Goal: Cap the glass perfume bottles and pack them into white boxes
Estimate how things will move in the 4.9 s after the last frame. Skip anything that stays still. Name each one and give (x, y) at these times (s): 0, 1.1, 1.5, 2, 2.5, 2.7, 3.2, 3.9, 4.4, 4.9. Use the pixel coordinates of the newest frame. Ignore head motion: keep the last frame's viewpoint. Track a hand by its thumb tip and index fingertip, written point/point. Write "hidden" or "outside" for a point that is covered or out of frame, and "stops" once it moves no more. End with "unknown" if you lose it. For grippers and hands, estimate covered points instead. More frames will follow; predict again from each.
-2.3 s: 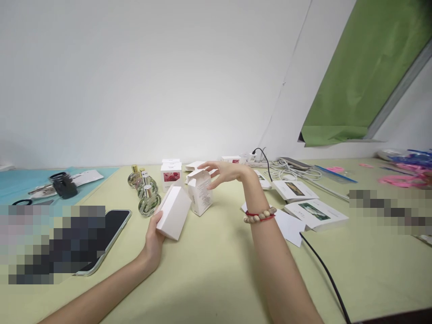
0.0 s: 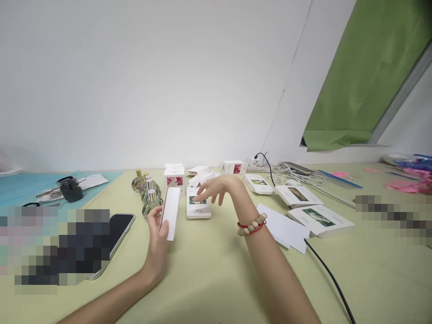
left hand: (165, 218)/(163, 209) (165, 210)/(177, 204) (168, 212)/(177, 206) (166, 212)/(174, 207) (166, 211)/(174, 207) (167, 212)/(174, 206) (169, 212)/(173, 205) (171, 213)/(174, 203) (173, 213)/(171, 201) (175, 216)/(173, 201)
right hand: (195, 202)/(196, 197) (182, 202)/(180, 197) (185, 198)/(183, 193) (186, 197)/(188, 194) (185, 194)/(183, 192) (185, 194)/(183, 193) (184, 193)/(182, 193) (181, 194)/(180, 195) (177, 200)/(175, 187) (172, 210)/(167, 192)

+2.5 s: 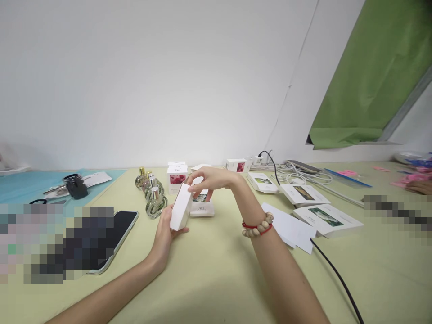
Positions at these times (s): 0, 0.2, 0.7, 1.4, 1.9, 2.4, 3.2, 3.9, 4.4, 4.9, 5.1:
plain white cardboard insert: (181, 207) (181, 206) (181, 207) (181, 206) (181, 206) (182, 211) (225, 212) (225, 210) (214, 182) (200, 162) (190, 171)
white box with green flower picture: (202, 205) (202, 205) (202, 205) (202, 205) (202, 205) (202, 205) (202, 205) (202, 235) (197, 227) (179, 224) (184, 224)
left hand: (170, 209)/(178, 204) (171, 209)/(178, 203) (173, 210)/(177, 202) (175, 211)/(178, 200) (176, 210)/(175, 199) (179, 214)/(176, 199) (194, 228)/(193, 209) (207, 259)/(206, 218) (201, 245)/(197, 212) (172, 210)/(178, 206) (175, 213)/(177, 203)
right hand: (189, 192)/(187, 190) (189, 192)/(187, 190) (188, 191)/(186, 191) (185, 192)/(184, 192) (181, 198)/(178, 185) (176, 208)/(171, 190) (210, 198)/(211, 202) (201, 194)/(204, 199) (203, 167)/(199, 165) (205, 137)/(199, 147) (191, 146)/(188, 158)

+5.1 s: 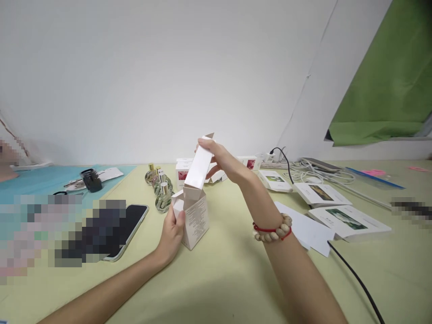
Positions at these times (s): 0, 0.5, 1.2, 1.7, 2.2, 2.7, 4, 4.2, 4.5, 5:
plain white cardboard insert: (199, 167) (195, 176) (204, 185) (204, 185) (203, 186) (204, 188) (201, 181) (201, 182) (200, 184) (200, 186)
white box with green flower picture: (192, 220) (200, 217) stops
left hand: (184, 208)/(185, 199) (196, 217)/(175, 192) (196, 228)/(195, 208) (195, 229)/(195, 208) (197, 228)/(197, 207) (197, 231)/(192, 208) (197, 223)/(188, 206) (198, 224)/(184, 201) (198, 224)/(184, 196) (193, 219)/(186, 198)
right hand: (200, 141)/(197, 154) (191, 158)/(193, 156) (200, 175)/(200, 166) (203, 177)/(200, 166) (200, 177)/(199, 168) (204, 179)/(202, 169) (196, 174)/(204, 162) (195, 176)/(203, 163) (203, 190)/(202, 161) (202, 192)/(190, 179)

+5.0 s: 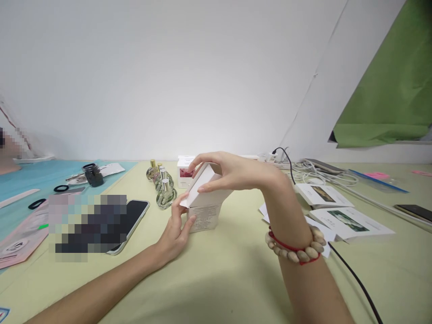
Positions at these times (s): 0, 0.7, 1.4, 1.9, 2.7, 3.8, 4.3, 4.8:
white box with green flower picture: (204, 214) (206, 214) (201, 208) stops
left hand: (194, 216)/(187, 195) (194, 219)/(188, 201) (194, 215)/(188, 202) (193, 213)/(191, 202) (193, 210)/(185, 199) (192, 208)/(180, 189) (194, 212)/(181, 187) (192, 210)/(177, 185)
right hand: (205, 189)/(193, 176) (216, 192)/(205, 187) (187, 183)/(188, 168) (192, 179)/(199, 163) (194, 179)/(201, 172) (193, 176)/(193, 170) (200, 186)/(199, 183) (203, 181)/(201, 181)

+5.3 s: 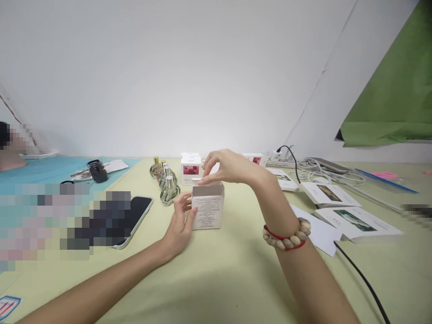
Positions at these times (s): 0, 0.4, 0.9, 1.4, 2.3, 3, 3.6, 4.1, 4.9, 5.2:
white box with green flower picture: (207, 208) (208, 208) (205, 214) (177, 226) (189, 253) (192, 249) (179, 199) (181, 207) (191, 221) (191, 216)
round glass perfume bottle with silver cap: (170, 193) (170, 193) (170, 193) (170, 193) (170, 193) (178, 194) (197, 189) (212, 186) (197, 190) (194, 194)
left hand: (196, 208)/(190, 191) (197, 211)/(202, 197) (196, 210)/(192, 204) (189, 208)/(199, 225) (207, 224)/(214, 255) (204, 211)/(215, 248) (174, 187)/(170, 190) (177, 191)/(173, 191) (196, 209)/(184, 200) (192, 208)/(180, 198)
right hand: (203, 186)/(207, 181) (213, 188)/(208, 188) (206, 190)/(209, 192) (202, 174)/(199, 173) (180, 189)/(168, 178) (178, 188)/(178, 180) (193, 191)/(192, 173) (212, 185)/(223, 173) (196, 188)/(203, 167) (190, 194)/(197, 174)

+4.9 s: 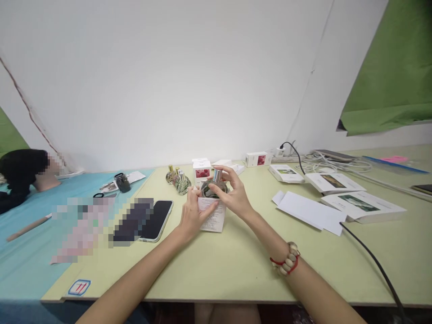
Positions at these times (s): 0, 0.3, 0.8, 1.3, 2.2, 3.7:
white box with green flower picture: (211, 213) (210, 210) (209, 208) (206, 203) stops
left hand: (214, 203)/(203, 198) (210, 204)/(199, 197) (206, 200)/(200, 195) (194, 193)/(192, 187) (198, 195)/(201, 190) (197, 194)/(198, 188)
right hand: (213, 185)/(215, 169) (208, 191)/(212, 175) (213, 189)/(211, 186) (219, 190)/(214, 187) (217, 182)/(209, 181) (208, 193)/(202, 189)

